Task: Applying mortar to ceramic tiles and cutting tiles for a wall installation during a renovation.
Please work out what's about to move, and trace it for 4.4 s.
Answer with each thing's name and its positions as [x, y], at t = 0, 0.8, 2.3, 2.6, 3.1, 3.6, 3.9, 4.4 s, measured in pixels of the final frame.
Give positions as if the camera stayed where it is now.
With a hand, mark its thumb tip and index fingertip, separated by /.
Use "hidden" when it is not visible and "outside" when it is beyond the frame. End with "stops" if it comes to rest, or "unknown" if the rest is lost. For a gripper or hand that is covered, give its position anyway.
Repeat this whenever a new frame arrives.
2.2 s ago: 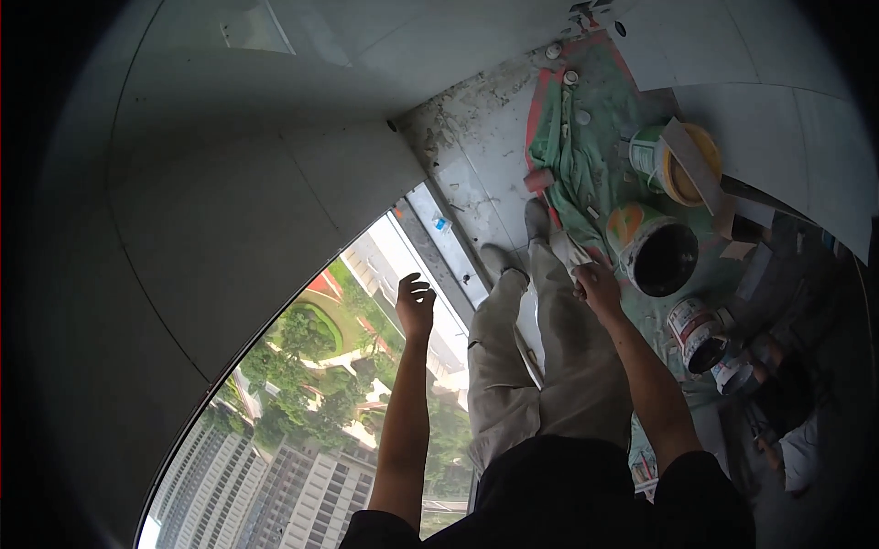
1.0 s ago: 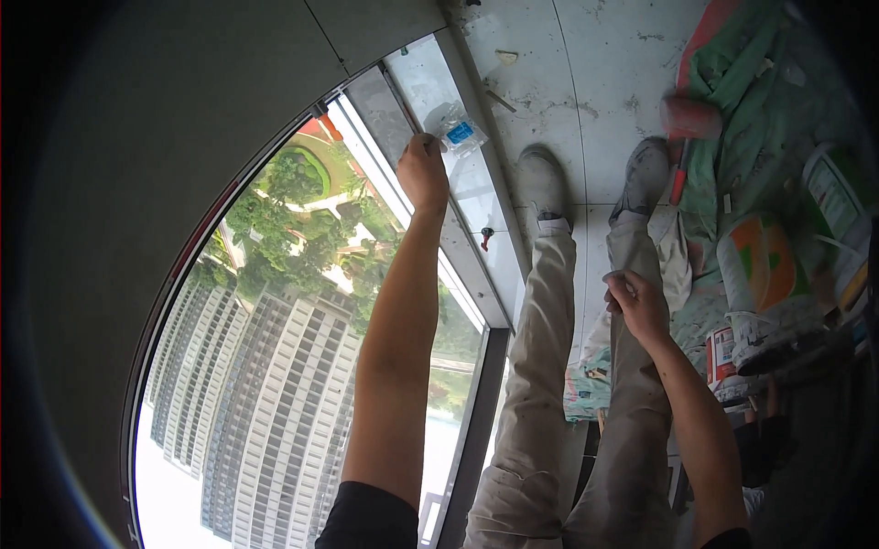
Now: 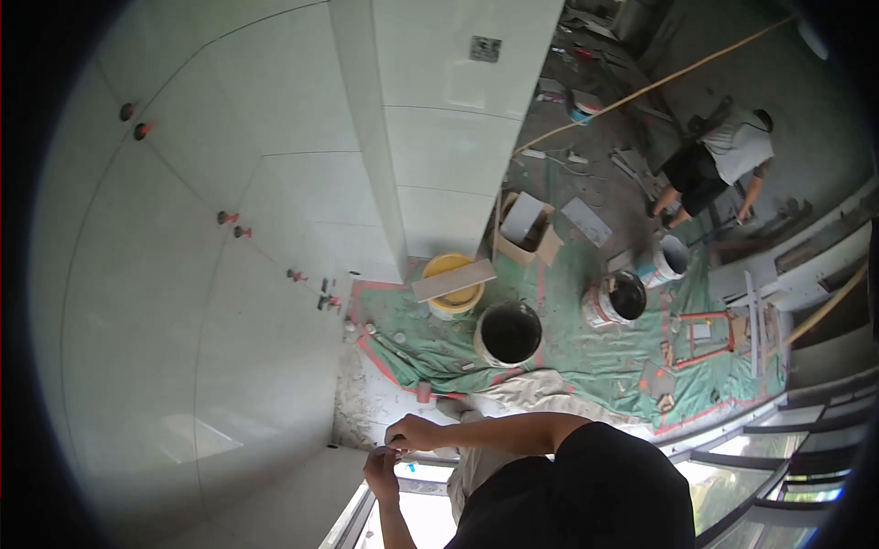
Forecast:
right hand: [398, 443]/[397, 440] [281, 525]/[281, 521] unknown

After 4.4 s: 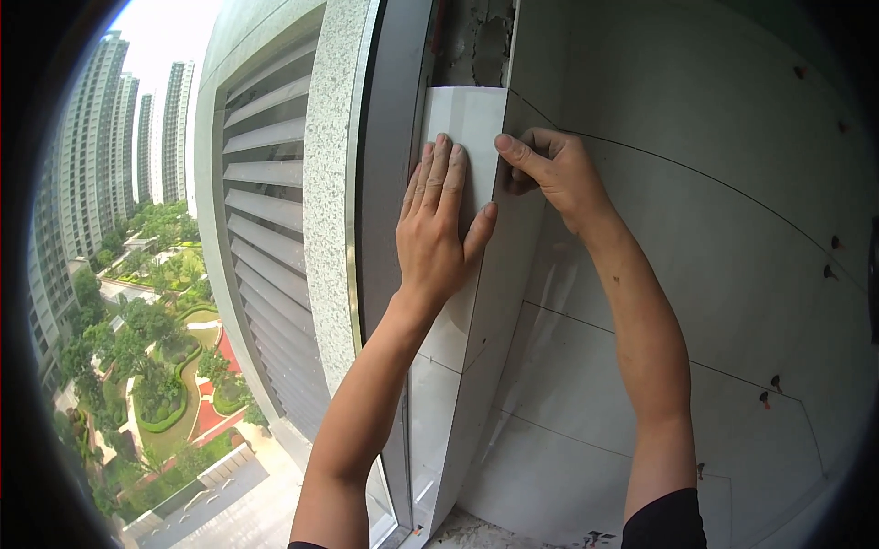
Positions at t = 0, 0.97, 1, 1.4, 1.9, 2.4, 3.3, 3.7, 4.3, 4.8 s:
long white ceramic tile: [455, 226] [455, 226] [455, 226] [455, 226] [455, 226] [455, 226] [455, 226] [455, 226] [439, 240] [453, 240]
left hand: [487, 202]/[456, 146] [494, 241]/[467, 190] [491, 252]/[465, 202] [429, 452]/[418, 436] [403, 536]/[403, 538] outside/[416, 547] [398, 421]/[397, 413] [496, 131]/[474, 93] [495, 124]/[482, 82] [511, 121]/[491, 78]
right hand: [498, 139]/[506, 164] [505, 125]/[524, 156] [504, 126]/[523, 157] [524, 345]/[532, 350] outside outside outside outside outside [472, 505]/[475, 507]

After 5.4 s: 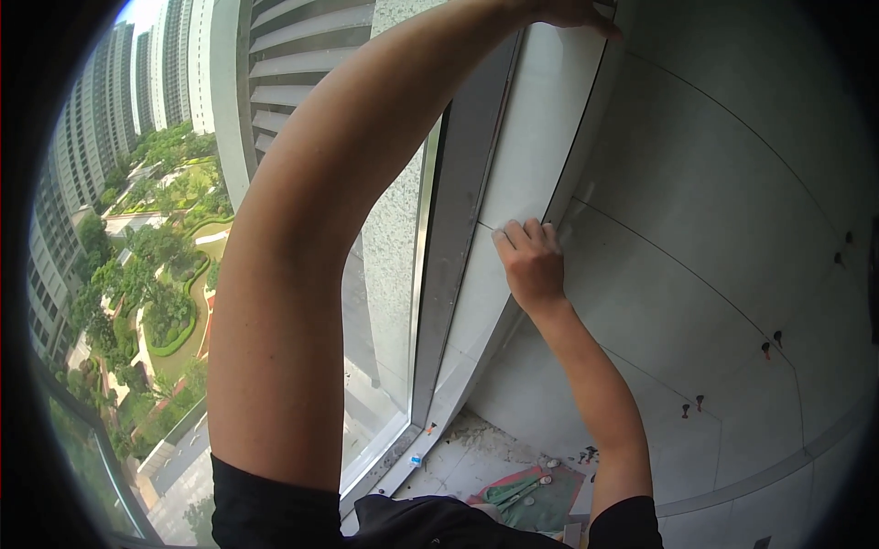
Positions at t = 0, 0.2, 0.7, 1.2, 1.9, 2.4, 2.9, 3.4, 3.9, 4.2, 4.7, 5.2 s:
long white ceramic tile: [543, 124] [551, 119] [548, 116] [541, 123] [539, 116] [531, 110] [537, 102] [559, 107] [709, 208] [745, 281] [609, 479] outside
left hand: [617, 36]/[607, 1] [623, 40]/[616, 8] [621, 36]/[607, 6] [616, 31]/[596, 3] [595, 28]/[580, 1] [594, 9]/outside [613, 9]/outside [646, 1]/outside unknown
right hand: [507, 243]/[503, 236] [513, 243]/[509, 237] [508, 242]/[505, 236] [514, 386]/[513, 379] [553, 159]/[568, 166] [545, 148]/[563, 156] [550, 138]/[560, 157] [557, 136]/[569, 158] [682, 213]/[686, 249] [668, 391]/[678, 405] [596, 533]/[603, 535] outside

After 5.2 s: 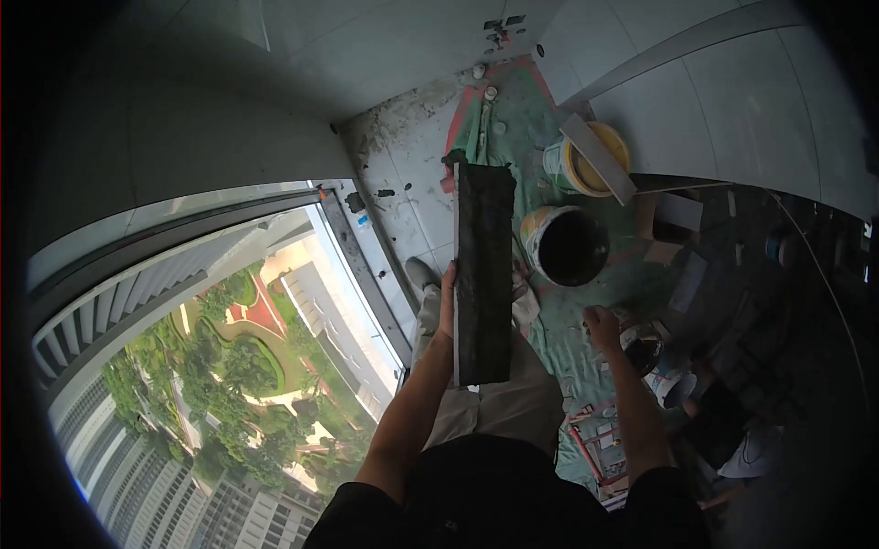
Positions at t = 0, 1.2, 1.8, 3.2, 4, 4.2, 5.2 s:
long white ceramic tile: [483, 272] [485, 295] [593, 348] [619, 360] [625, 373] [629, 370] [615, 359]
steel trowel: hidden hidden [640, 338] [613, 360] [612, 368] [628, 360] [618, 365]
left hand: [446, 261]/[497, 256] [466, 270]/[497, 284] [590, 328]/[592, 343] [623, 340]/[615, 357] [628, 352]/[624, 372] [633, 350]/[626, 370] [613, 341]/[615, 358]
right hand: [583, 308]/[584, 312] [566, 375]/[556, 381] [645, 338]/[639, 333] [596, 378]/[598, 380] [600, 395]/[608, 391] [613, 378]/[611, 379] [618, 395]/[614, 391]

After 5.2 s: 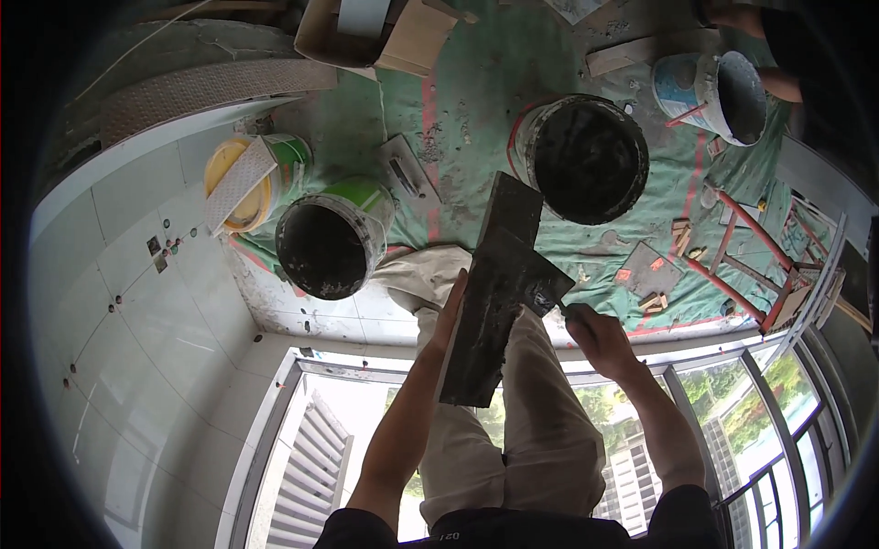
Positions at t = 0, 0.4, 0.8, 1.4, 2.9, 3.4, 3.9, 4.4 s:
long white ceramic tile: [492, 288] [453, 287] [454, 272] [447, 286] [339, 242] stops
steel trowel: [527, 272] [494, 323] [492, 351] [620, 203] [337, 338] [316, 334] [327, 345] [327, 351]
small clear plastic bag with blue label: [323, 348] [323, 348] [323, 348] [323, 348] [323, 348] [329, 345] [339, 360] [339, 360]
left hand: [459, 270]/[506, 274] [426, 261]/[478, 260] [433, 249]/[459, 257] [419, 277]/[449, 262] [333, 354]/[338, 356] [333, 346]/[337, 350] [326, 363]/[319, 363] [309, 351]/[299, 345]
right hand: [571, 324]/[571, 312] [541, 370]/[541, 358] [546, 393]/[543, 407] [604, 251]/[615, 236] [348, 362]/[355, 363] [322, 346]/[328, 344] [336, 357]/[345, 355] [337, 368]/[344, 367]

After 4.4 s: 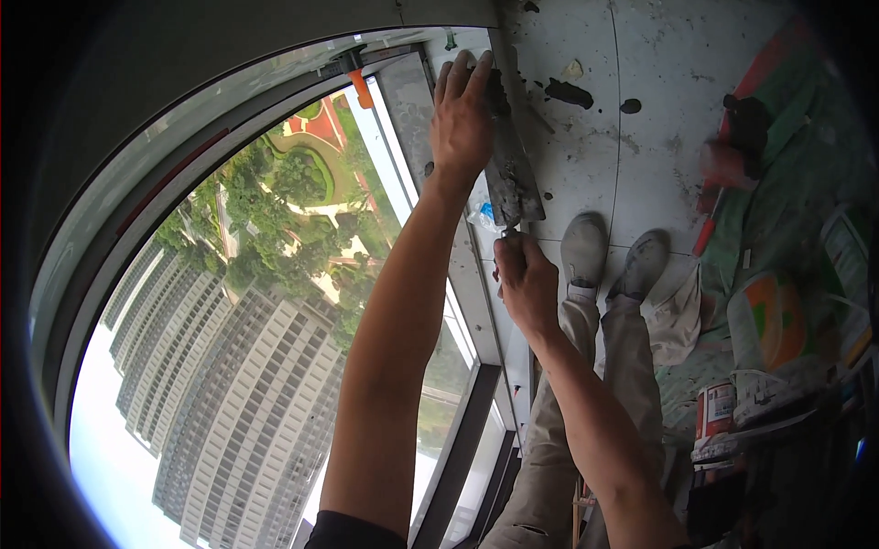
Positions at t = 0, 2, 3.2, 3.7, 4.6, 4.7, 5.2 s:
steel trowel: [511, 172] [631, 209] [698, 446] [627, 454] [595, 351] [546, 294] [466, 207]
lump of dark mortar: [493, 92] [489, 115] [714, 417] hidden hidden hidden hidden
left hand: [478, 95]/[489, 56] [518, 135]/[524, 117] [734, 476]/[741, 459] [703, 451]/[718, 450] [474, 292]/[464, 273] [442, 236]/[430, 215] [432, 177]/[425, 153]
right hand: [497, 245]/[502, 254] [631, 301]/[638, 289] [675, 448]/[680, 450] [602, 469]/[606, 464] [593, 412]/[597, 400] [555, 357]/[562, 351] [472, 264]/[483, 268]

